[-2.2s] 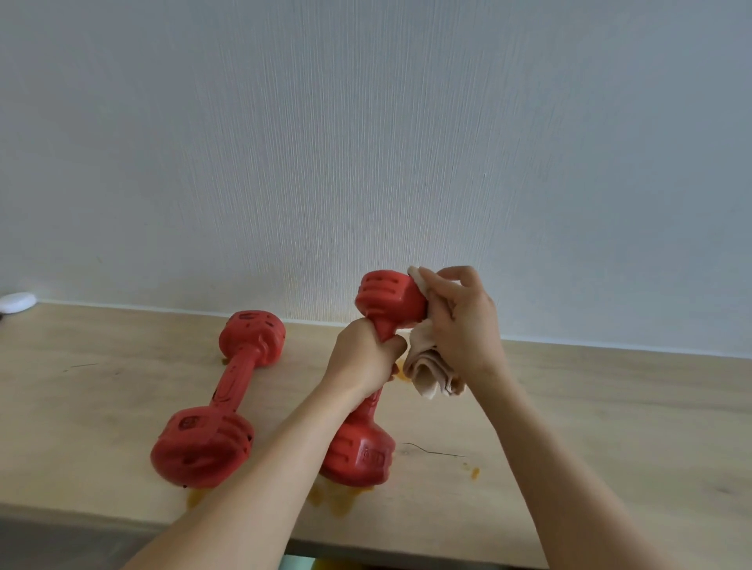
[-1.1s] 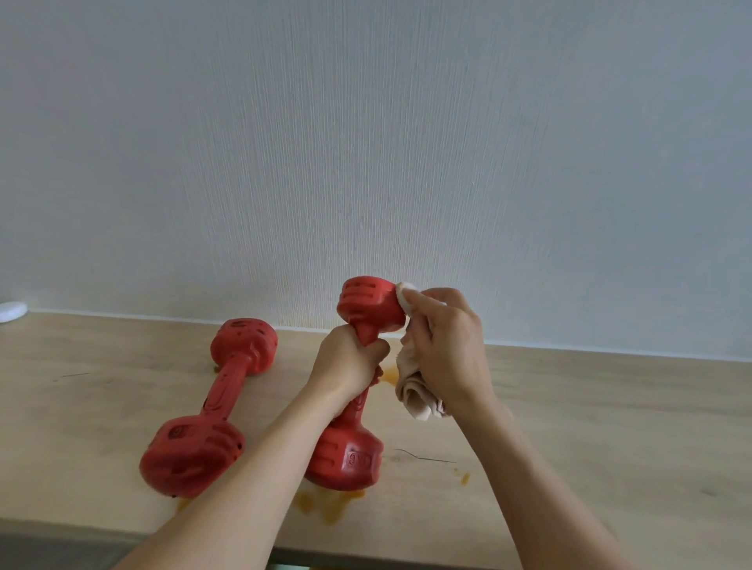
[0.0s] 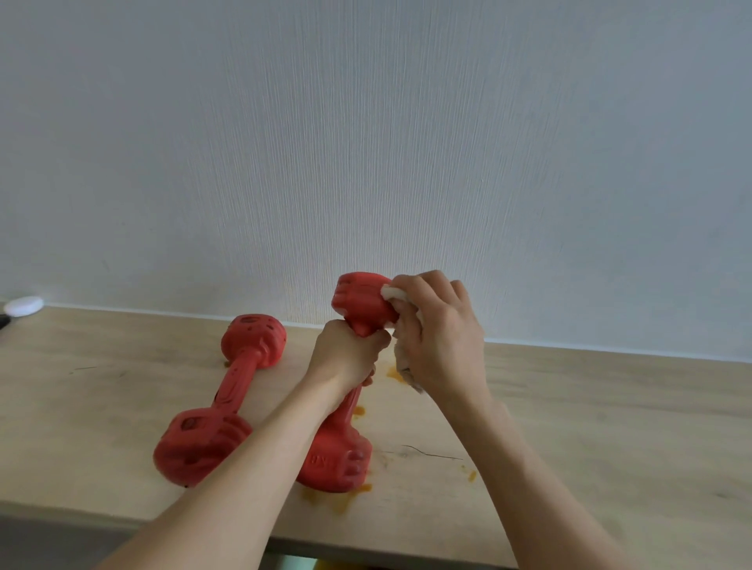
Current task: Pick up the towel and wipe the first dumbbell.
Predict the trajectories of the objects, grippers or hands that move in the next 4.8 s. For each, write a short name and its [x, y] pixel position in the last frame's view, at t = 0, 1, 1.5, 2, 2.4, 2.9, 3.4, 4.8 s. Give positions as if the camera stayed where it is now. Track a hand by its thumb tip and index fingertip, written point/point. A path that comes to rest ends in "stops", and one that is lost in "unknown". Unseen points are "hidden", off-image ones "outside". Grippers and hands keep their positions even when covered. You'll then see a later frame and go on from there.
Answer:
beige towel: [404, 348] [401, 355] [401, 356] [397, 363] [380, 320] [406, 361] [418, 378] [412, 358]
left hand: [379, 338]/[381, 349] [382, 345]/[382, 352] [385, 348]/[381, 357] [371, 348]/[372, 356] [367, 350]/[374, 360] [378, 356]/[376, 355] stops
right hand: [404, 293]/[390, 287] [401, 310]/[391, 303] [401, 303]/[393, 304] [404, 328]/[381, 313] [379, 311]/[362, 314] [397, 320]/[390, 325] [412, 329]/[399, 324] [396, 304]/[387, 298]

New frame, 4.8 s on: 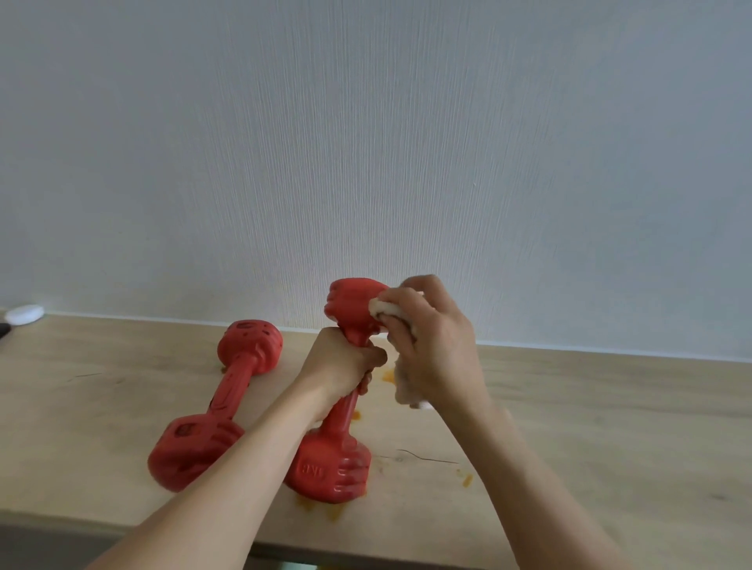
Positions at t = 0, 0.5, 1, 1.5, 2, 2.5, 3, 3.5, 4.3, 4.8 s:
beige towel: [404, 362] [408, 382] [406, 372] [400, 369] [402, 370] [399, 367] [403, 373] [404, 377] [391, 375] [389, 372]
left hand: [375, 361]/[374, 362] [385, 361]/[375, 366] [379, 334]/[367, 347] [363, 343]/[366, 357] [369, 347]/[371, 363] [368, 347]/[371, 361] [370, 346]/[372, 360] [366, 343]/[363, 358] stops
right hand: [387, 308]/[379, 302] [409, 318]/[404, 312] [399, 311]/[404, 306] [393, 309]/[387, 305] [397, 311]/[389, 311] [392, 305]/[386, 304] [392, 307]/[395, 309] [400, 313]/[406, 314] [386, 308]/[376, 289] [379, 302]/[372, 291]

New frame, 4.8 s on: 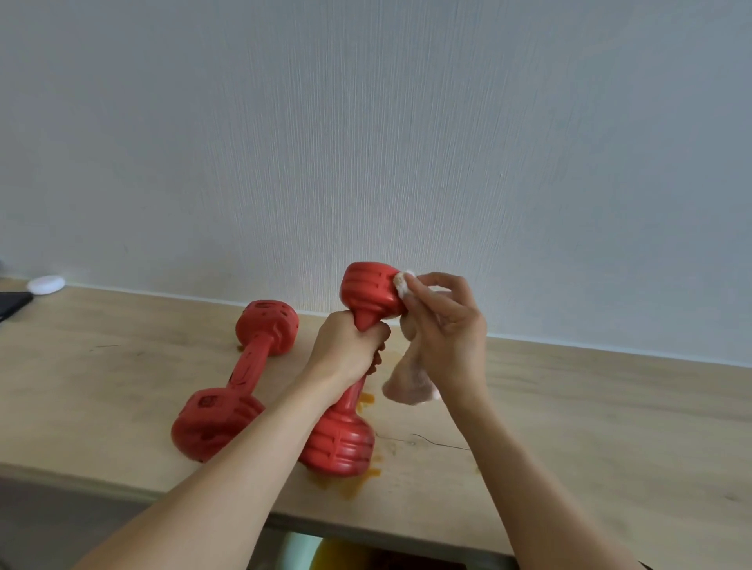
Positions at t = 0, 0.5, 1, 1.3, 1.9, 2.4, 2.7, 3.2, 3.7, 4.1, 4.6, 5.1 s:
red dumbbell: [355, 368] [364, 371] [371, 370] [360, 366] [361, 363] [373, 366] [385, 374] [370, 357] [374, 365] [374, 365] [368, 368] [360, 367]
beige towel: [410, 356] [415, 353] [426, 365] [419, 355] [405, 354] [416, 348] [436, 358] [427, 350] [432, 360] [435, 363] [425, 366] [416, 360]
left hand: [381, 327]/[384, 341] [390, 332]/[394, 346] [411, 330]/[405, 348] [405, 321]/[398, 336] [388, 324]/[393, 332] [399, 325]/[404, 335] [417, 339]/[418, 353] [399, 312]/[398, 329] [397, 320]/[400, 336] [395, 321]/[400, 338] [390, 325]/[394, 342] [377, 326]/[384, 341]
right hand: [403, 286]/[396, 275] [411, 286]/[407, 267] [441, 291]/[421, 283] [426, 294]/[421, 269] [405, 291]/[393, 274] [418, 287]/[404, 269] [443, 288]/[433, 266] [438, 285]/[433, 263] [437, 293]/[422, 286] [444, 302]/[428, 290] [434, 294]/[417, 302] [407, 298]/[400, 292]

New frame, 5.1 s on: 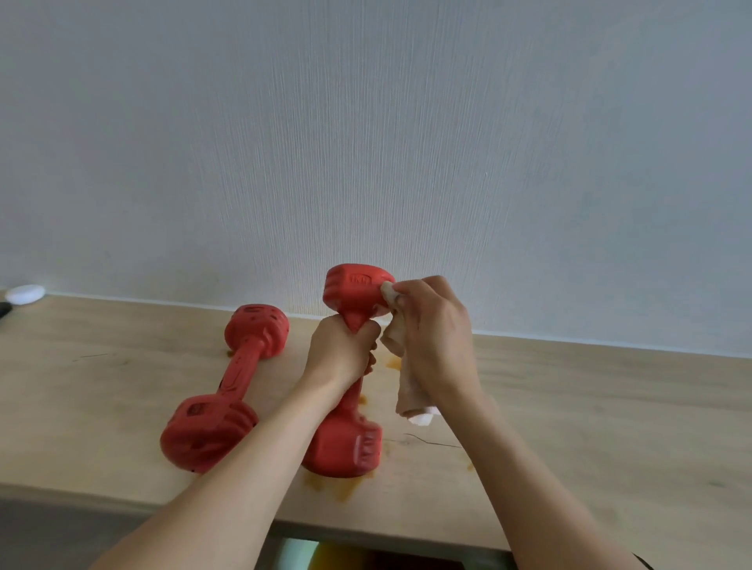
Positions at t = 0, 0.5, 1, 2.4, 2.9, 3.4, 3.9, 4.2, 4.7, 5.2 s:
red dumbbell: [351, 369] [357, 366] [373, 370] [385, 371] [366, 351] [370, 357] stops
beige towel: [407, 360] [418, 357] [421, 334] [441, 353] [420, 343] [422, 354] [425, 348] [415, 349] [406, 363] [396, 349]
left hand: [368, 328]/[375, 343] [377, 324]/[382, 338] [394, 332]/[399, 346] [416, 335]/[415, 354] [391, 311]/[393, 321] [390, 314]/[394, 327] [386, 316]/[388, 330] [387, 318]/[392, 332] [379, 318]/[382, 331] [382, 315]/[381, 335]
right hand: [396, 299]/[389, 292] [425, 294]/[408, 288] [419, 275]/[397, 259] [447, 284]/[430, 275] [431, 279]/[422, 254] [432, 293]/[422, 277] [434, 295]/[417, 276] [430, 290]/[411, 276] [421, 293]/[408, 285] [405, 285]/[394, 278]

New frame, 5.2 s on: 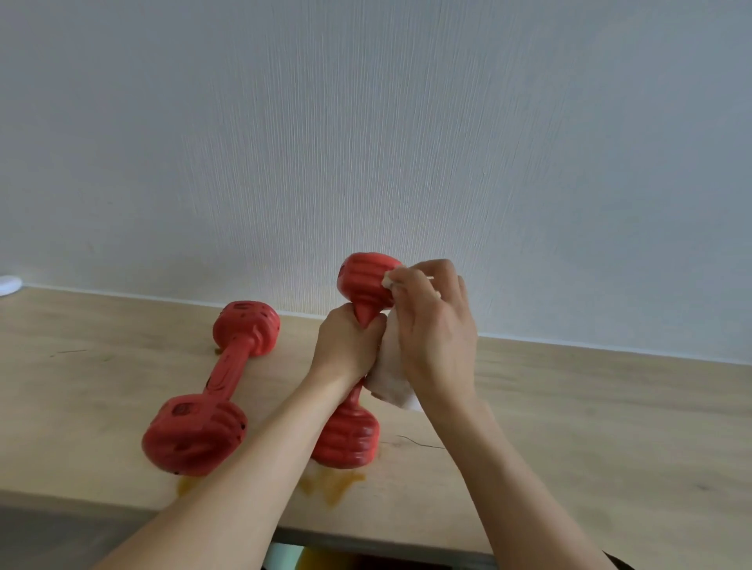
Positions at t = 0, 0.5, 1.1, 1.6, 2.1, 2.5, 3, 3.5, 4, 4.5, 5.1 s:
red dumbbell: [358, 358] [357, 358] [357, 360] [349, 367] [362, 371] [377, 366] [356, 363] [366, 360] [366, 353] [363, 352] [370, 359]
beige towel: [391, 349] [393, 351] [394, 346] [410, 333] [407, 322] [429, 332] [404, 315] [420, 317] [436, 317] [435, 319] [449, 319]
left hand: [377, 314]/[376, 334] [374, 320]/[380, 335] [382, 321]/[384, 337] [377, 320]/[380, 334] [392, 332]/[394, 349] [414, 329]/[408, 347] [383, 324]/[385, 344] [392, 323]/[392, 347] [391, 314]/[383, 327] [394, 318]/[387, 324] [404, 330]/[398, 334]
right hand: [403, 283]/[390, 277] [401, 285]/[388, 279] [403, 294]/[393, 273] [421, 279]/[420, 257] [419, 273]/[399, 254] [448, 278]/[419, 286] [414, 269]/[398, 237] [443, 266]/[426, 241] [446, 266]/[420, 263] [450, 269]/[423, 268] [441, 264]/[410, 254]

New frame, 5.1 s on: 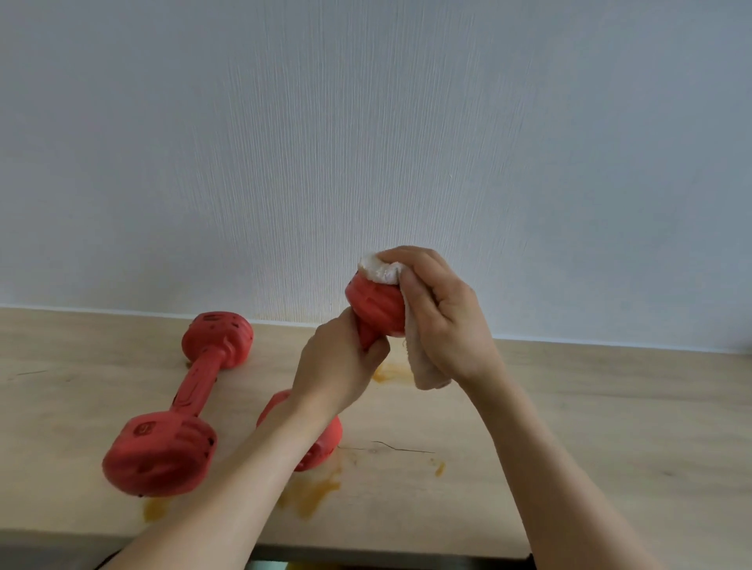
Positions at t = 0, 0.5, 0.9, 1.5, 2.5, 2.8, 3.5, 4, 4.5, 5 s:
red dumbbell: [341, 365] [348, 375] [356, 370] [367, 377] [357, 368] [359, 372] [389, 378] [385, 374] stops
beige towel: [415, 323] [430, 331] [449, 343] [473, 355] [451, 305] [398, 315] [405, 321] [426, 319] stops
left hand: [375, 334]/[368, 340] [388, 344]/[381, 343] [395, 348]/[384, 351] [412, 362]/[404, 353] [383, 333]/[375, 348] [372, 346]/[376, 355] [405, 360]/[407, 361] [409, 359]/[403, 340] stops
right hand: [404, 268]/[374, 259] [409, 271]/[383, 281] [430, 271]/[402, 267] [436, 290]/[408, 298] [471, 250]/[467, 257] [397, 267]/[372, 265] [384, 299]/[408, 255] [389, 317]/[416, 259] stops

